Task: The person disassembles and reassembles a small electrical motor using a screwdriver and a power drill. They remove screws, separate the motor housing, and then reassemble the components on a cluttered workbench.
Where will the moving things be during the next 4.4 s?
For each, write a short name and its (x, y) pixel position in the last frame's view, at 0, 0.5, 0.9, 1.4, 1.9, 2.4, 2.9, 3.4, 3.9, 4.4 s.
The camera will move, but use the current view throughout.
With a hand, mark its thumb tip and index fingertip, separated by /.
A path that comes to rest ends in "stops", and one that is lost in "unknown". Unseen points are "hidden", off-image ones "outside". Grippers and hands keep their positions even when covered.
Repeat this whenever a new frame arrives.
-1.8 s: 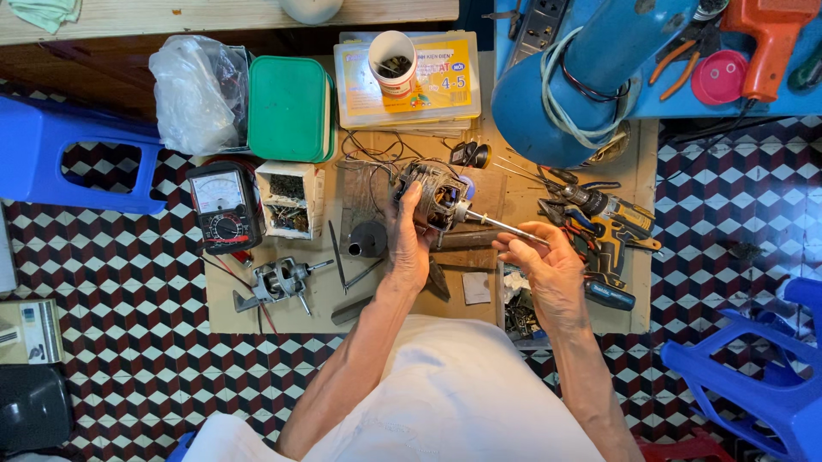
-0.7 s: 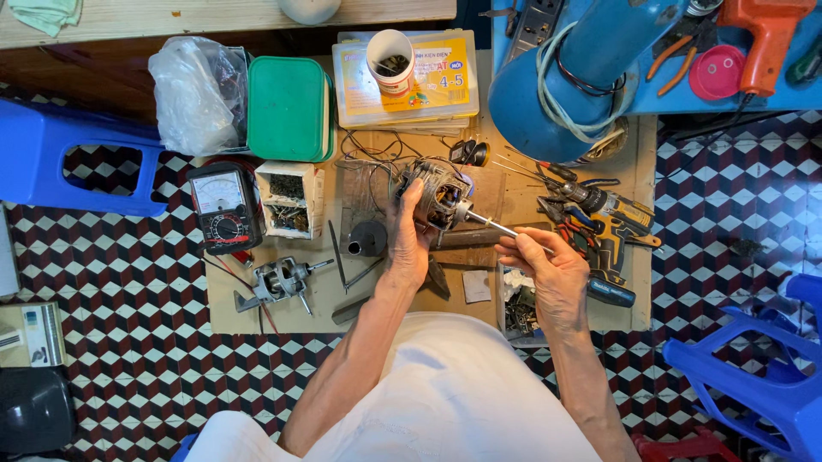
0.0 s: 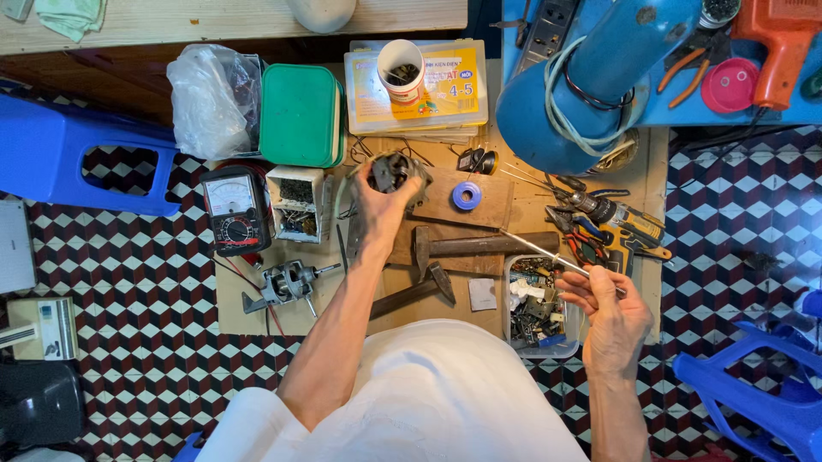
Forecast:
small electric motor: (392, 177) (436, 190) (440, 187) (441, 179) (444, 176) (442, 171) (433, 173) (432, 169) (432, 166) (427, 174)
long steel motor shaft: (555, 258) (491, 218) (459, 189) (430, 181) (421, 172) hidden hidden hidden hidden hidden
left hand: (416, 180)/(375, 164) (459, 201)/(421, 169) (461, 201)/(424, 165) (447, 191)/(419, 155) (451, 188)/(419, 153) (443, 190)/(425, 175) (443, 182)/(438, 177) (441, 182)/(437, 174) (441, 185)/(437, 175) (429, 191)/(431, 180)
right hand: (600, 271)/(591, 270) (521, 237)/(521, 226) (472, 189)/(480, 184) (440, 191)/(448, 181) (431, 172)/(447, 171) (479, 182)/(477, 174) (478, 186)/(485, 178) (456, 180)/(475, 177) (467, 181)/(470, 178) (413, 194)/(432, 138)

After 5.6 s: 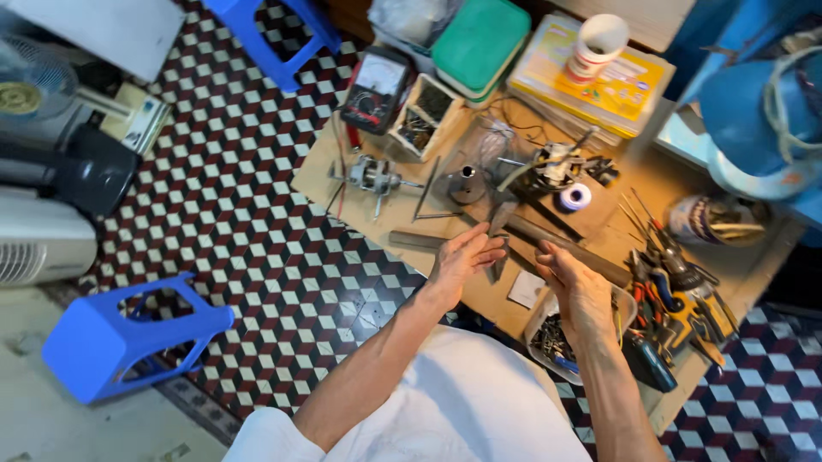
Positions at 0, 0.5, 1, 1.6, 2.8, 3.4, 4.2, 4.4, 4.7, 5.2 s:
red corded power drill: hidden hidden hidden hidden hidden hidden hidden outside outside (310, 2)
left hand: (477, 234)/(487, 229) (331, 238)/(352, 236) (215, 164)/(257, 161) outside/(221, 13) outside outside (285, 18)/(288, 25) (286, 22)/(289, 30) (299, 6)/(311, 28) outside/(314, 1)
right hand: (561, 252)/(548, 250) (418, 253)/(419, 247) (299, 165)/(305, 175) outside (198, 26)/(204, 8) (344, 36)/(349, 42) outside outside outside (280, 28)/(288, 42)

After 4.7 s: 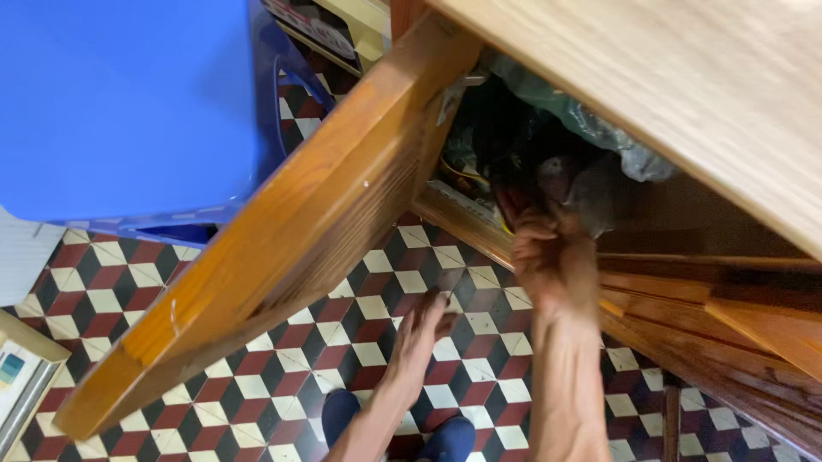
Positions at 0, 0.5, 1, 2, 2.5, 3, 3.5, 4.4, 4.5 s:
red corded power drill: (516, 199) (514, 348) outside hidden hidden hidden hidden hidden hidden
black drill cord with plug: hidden (480, 378) outside hidden hidden hidden hidden hidden outside
left hand: (439, 299)/(441, 295) (486, 309)/(501, 316) outside unknown
right hand: (558, 201)/(547, 186) outside/(482, 461) outside unknown

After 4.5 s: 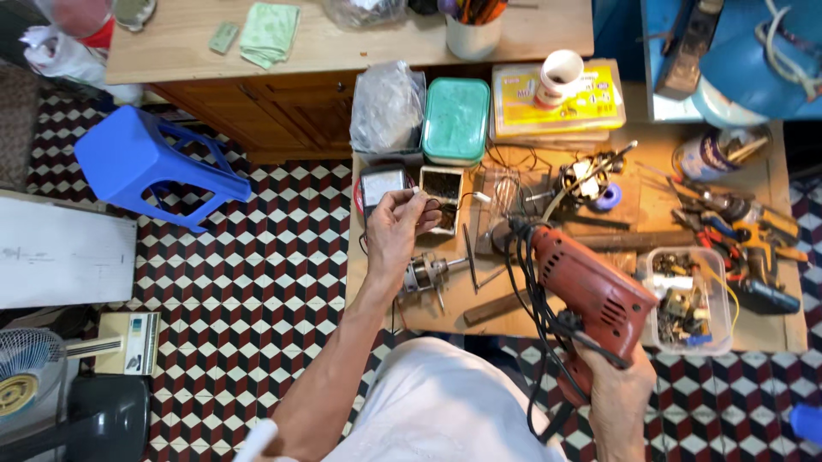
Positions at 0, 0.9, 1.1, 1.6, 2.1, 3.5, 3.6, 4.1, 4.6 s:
red corded power drill: (591, 285) (686, 347) (703, 366) outside outside outside outside outside outside
black drill cord with plug: (539, 308) (610, 326) (622, 350) (697, 410) outside outside outside outside outside
left hand: (419, 198)/(420, 196) (444, 105)/(436, 99) (441, 126)/(435, 134) (586, 258)/(590, 256) outside outside outside outside outside
right hand: (580, 339)/(592, 320) (656, 341)/(670, 331) (667, 361)/(682, 354) outside outside outside outside outside outside

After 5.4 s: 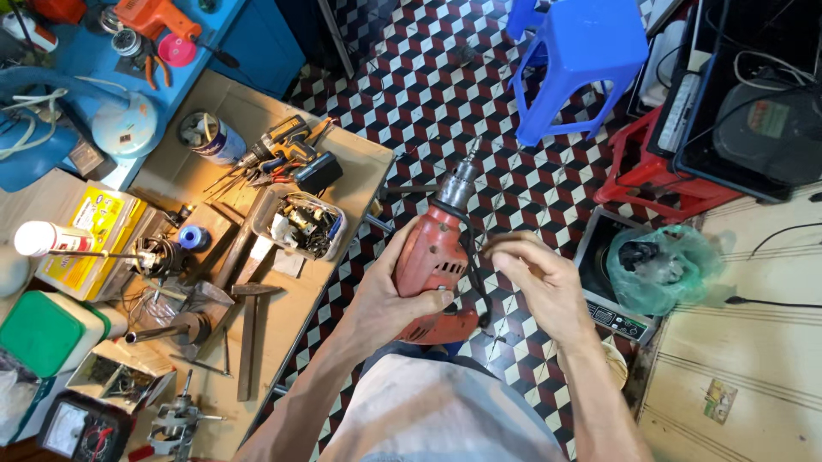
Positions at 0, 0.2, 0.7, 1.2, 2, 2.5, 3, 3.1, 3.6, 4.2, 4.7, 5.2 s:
red corded power drill: (433, 257) (439, 263) (406, 289) (469, 258) (376, 92) (258, 117) (222, 120) (224, 132) stops
black drill cord with plug: (478, 269) (470, 245) (479, 303) (402, 316) (319, 330) (297, 259) (346, 199) (328, 207) (343, 233) outside outside outside
left hand: (449, 301)/(429, 219) (453, 309)/(440, 228) (429, 322)/(405, 253) (377, 254)/(411, 256) outside unknown
right hand: (491, 258)/(483, 246) (471, 256)/(478, 253) (621, 195)/(634, 205) (461, 333)/(477, 322) (396, 109)/(387, 124) (268, 113)/(264, 126) (213, 121)/(227, 133) (240, 121)/(256, 135) (400, 114)/(402, 113) outside outside outside

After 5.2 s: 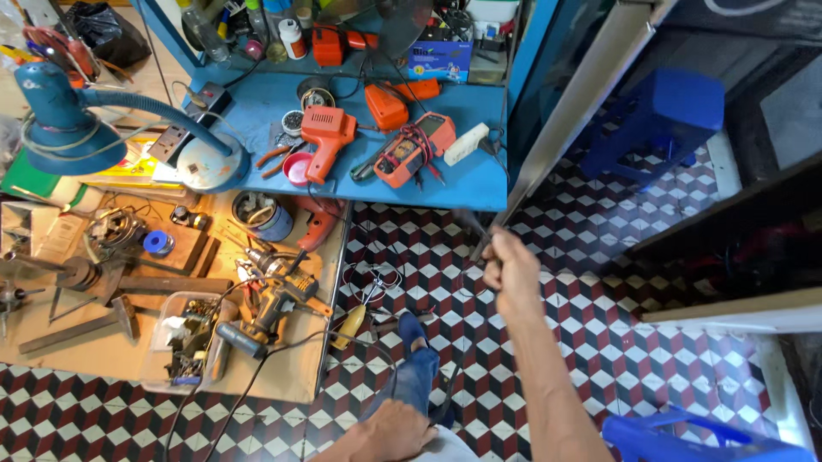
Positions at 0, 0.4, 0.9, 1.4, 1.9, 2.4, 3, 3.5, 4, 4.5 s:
black drill cord with plug: (483, 237) (502, 184) (497, 185) (500, 184) (502, 183) (502, 185) (501, 177) stops
white extension socket: (466, 144) (466, 144) (492, 163) stops
left hand: (437, 427)/(417, 429) (462, 273)/(458, 248) (472, 182)/(477, 167) (473, 180)/(477, 169) (476, 178)/(476, 167) (476, 179)/(475, 170) (472, 179)/(474, 170) (475, 181)/(472, 174) stops
right hand: (496, 238)/(485, 236) (500, 186)/(502, 185) (507, 189)/(496, 201) (512, 189)/(503, 199) (510, 188)/(500, 197) (510, 190)/(500, 200) (508, 179)/(501, 195) (502, 185)/(495, 198) (505, 185)/(495, 199) (502, 180)/(493, 193)

